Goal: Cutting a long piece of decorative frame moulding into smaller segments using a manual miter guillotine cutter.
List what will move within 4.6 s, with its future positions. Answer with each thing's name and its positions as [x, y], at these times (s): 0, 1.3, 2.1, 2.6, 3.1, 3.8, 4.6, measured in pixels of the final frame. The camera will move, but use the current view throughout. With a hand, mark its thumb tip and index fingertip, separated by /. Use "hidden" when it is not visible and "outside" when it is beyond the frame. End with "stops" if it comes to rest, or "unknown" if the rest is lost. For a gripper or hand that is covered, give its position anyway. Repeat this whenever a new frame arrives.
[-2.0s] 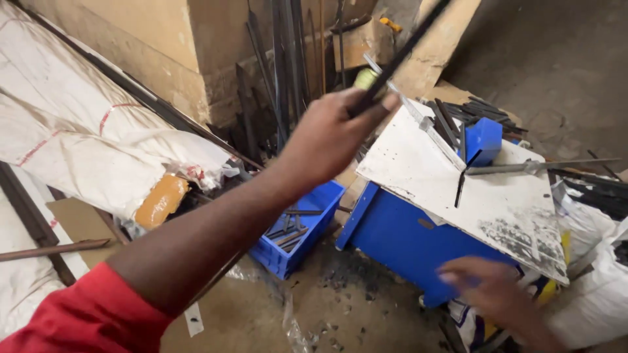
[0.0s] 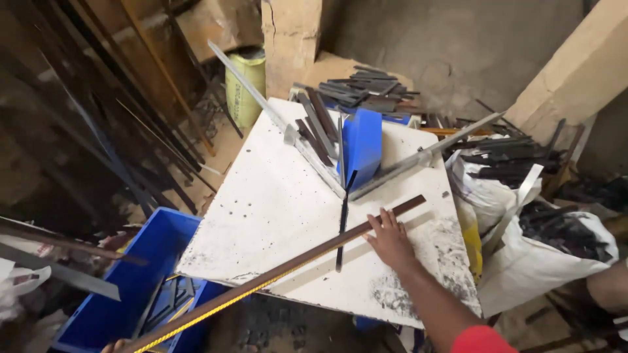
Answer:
long brown moulding with gold trim: [270, 277] [309, 219] [272, 229] [270, 230] [321, 218] [326, 220] [303, 218]
white sliding cutter table with blue guard: [334, 211] [334, 211] [334, 211] [334, 211] [334, 211] [342, 198] [342, 184]
left hand: [111, 340]/[128, 329] [267, 251]/[271, 233] [267, 242]/[274, 219] [267, 250]/[271, 226] [262, 251]/[260, 242] [269, 266]/[272, 250] [277, 241]/[283, 227]
right hand: [367, 234]/[371, 211] [371, 197]/[384, 177] [367, 196]/[380, 177] [366, 197]/[376, 177] [371, 194]/[383, 177] [368, 194]/[387, 172] [366, 189]/[385, 168]

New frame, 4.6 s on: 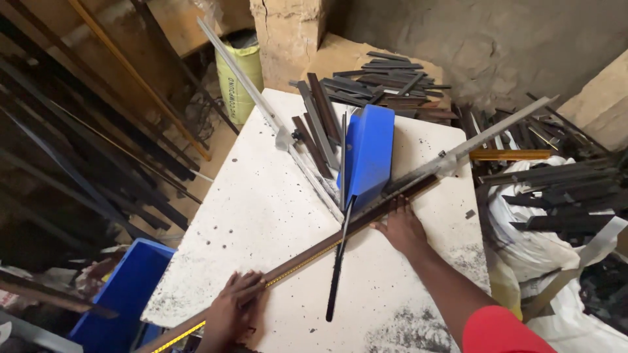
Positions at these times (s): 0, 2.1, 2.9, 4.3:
long brown moulding with gold trim: [289, 267] [339, 257] [311, 269] [335, 261]
white sliding cutter table with blue guard: [339, 226] [345, 234] [347, 231] [342, 240]
left hand: [254, 301]/[263, 282] [271, 307]/[268, 293] [267, 306]/[272, 290] [259, 326]/[262, 312]
right hand: [371, 225]/[396, 198] [380, 238]/[411, 207] [383, 237]/[406, 202] [383, 239]/[413, 207]

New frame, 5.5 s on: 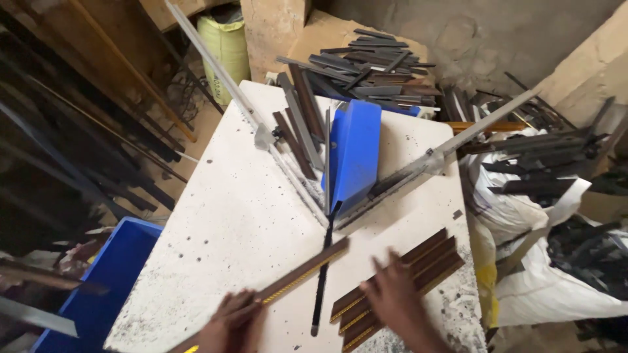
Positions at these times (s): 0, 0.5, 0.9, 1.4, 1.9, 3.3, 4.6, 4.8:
long brown moulding with gold trim: [265, 296] [316, 260] [313, 258] [288, 264] [248, 300] [295, 265] [317, 261] [316, 260]
short brown moulding segment: [389, 277] [418, 281] stops
short brown moulding segment: hidden hidden hidden hidden [389, 269] [422, 286] stops
left hand: [253, 313]/[256, 301] [270, 329]/[277, 317] unknown
right hand: [364, 282]/[378, 260] [363, 233]/[379, 214] [359, 233]/[387, 202] [361, 222]/[389, 191] [372, 275]/[383, 250] [364, 227]/[396, 194] [373, 234]/[389, 211] [373, 233]/[392, 207]

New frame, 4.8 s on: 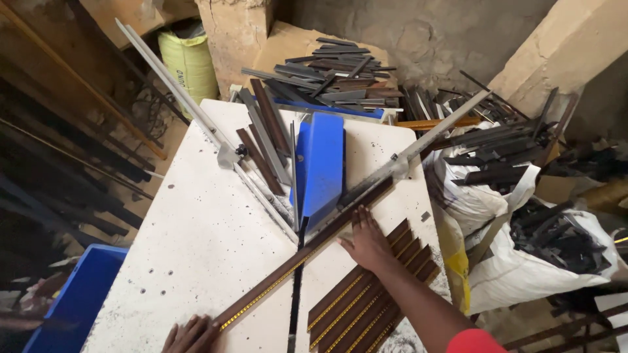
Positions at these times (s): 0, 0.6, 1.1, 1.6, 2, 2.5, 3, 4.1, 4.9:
long brown moulding with gold trim: [286, 269] [253, 282] [209, 321] [274, 300] [287, 276] [265, 283] [264, 279] [344, 222] [344, 223]
white sliding cutter table with blue guard: [295, 244] [299, 228] [299, 235] [299, 246] [299, 246] [300, 236] [299, 234] [302, 242] [299, 235]
short brown moulding segment: hidden hidden [347, 243] [353, 286] stops
left hand: [210, 342]/[213, 318] [214, 333]/[223, 300] [207, 329]/[220, 310] [281, 283]/[284, 275] [219, 343]/[222, 319] [212, 340]/[226, 314] [217, 328]/[225, 312] [197, 312]/[194, 302] [185, 304]/[184, 291]
right hand: [340, 237]/[357, 209] [330, 227]/[360, 194] [335, 261]/[343, 230] [301, 292]/[320, 260] [345, 236]/[356, 214] [334, 234]/[356, 204] [331, 238]/[350, 203] [339, 240]/[353, 215] [334, 234]/[352, 219]

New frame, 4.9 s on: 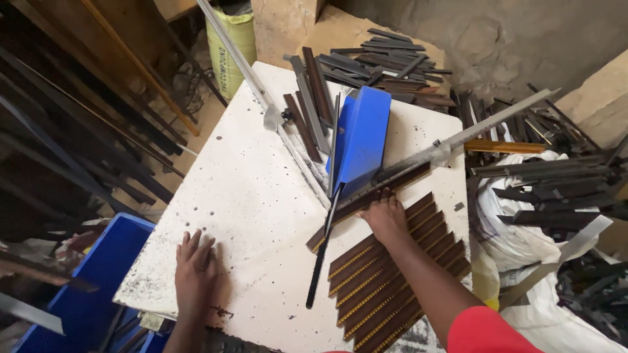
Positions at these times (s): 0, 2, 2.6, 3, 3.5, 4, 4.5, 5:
long brown moulding with gold trim: [370, 205] [294, 191] [291, 178] [263, 220] [237, 233] stops
white sliding cutter table with blue guard: [325, 209] [323, 222] [325, 212] [322, 232] stops
short brown moulding segment: [380, 237] [380, 237] [380, 237] [371, 268] [295, 228] [299, 201] [299, 197] [299, 195]
left hand: [213, 251]/[213, 240] [301, 207]/[293, 174] [303, 198]/[293, 164] [290, 235]/[279, 211] [303, 246]/[288, 222] [286, 201]/[287, 179] [299, 211]/[288, 176] [300, 209]/[288, 172]

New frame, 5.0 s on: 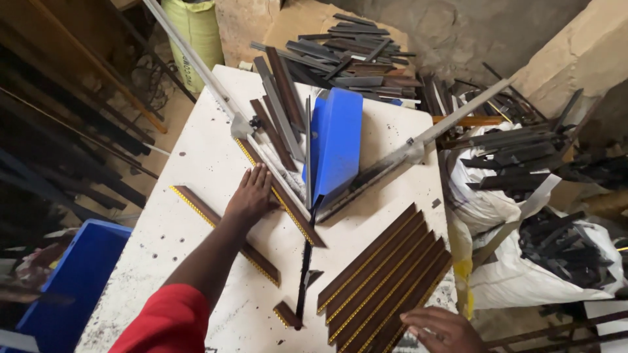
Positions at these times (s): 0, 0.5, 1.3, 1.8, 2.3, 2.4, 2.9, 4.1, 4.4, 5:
long brown moulding with gold trim: [227, 235] [227, 235] [227, 235] [202, 270] [185, 278] [185, 278] [185, 278] [185, 278] [172, 297] [168, 292]
white sliding cutter table with blue guard: [307, 222] [305, 213] [309, 225] [305, 235] stops
short brown moulding segment: [374, 269] [374, 269] [374, 269] [374, 269] [374, 269] [374, 269] [374, 269] [370, 286] [326, 246] [282, 230]
short brown moulding segment: [366, 258] [366, 258] [365, 272] [363, 276] [285, 239] [291, 236] [283, 201] [239, 222] [208, 287] [197, 273]
short brown moulding segment: [280, 192] [271, 183] [275, 193] [214, 264] [198, 272] [198, 272] [198, 272] [198, 272] [188, 295] [182, 280]
left hand: [282, 206]/[266, 169] [278, 199]/[264, 162] [280, 194]/[269, 172] [239, 257]/[225, 235] [283, 250]/[271, 226] [285, 239]/[273, 217] [266, 194]/[266, 175] [265, 227]/[243, 199] [223, 284]/[217, 260] [283, 213]/[271, 194]
right hand: [413, 332]/[407, 320] [414, 306]/[406, 293] [399, 236]/[389, 227] [402, 240]/[399, 231] [346, 254]/[339, 242] [354, 261]/[346, 248] [438, 320]/[434, 306] [413, 251]/[406, 237] [383, 254]/[384, 245] [422, 302]/[419, 292]

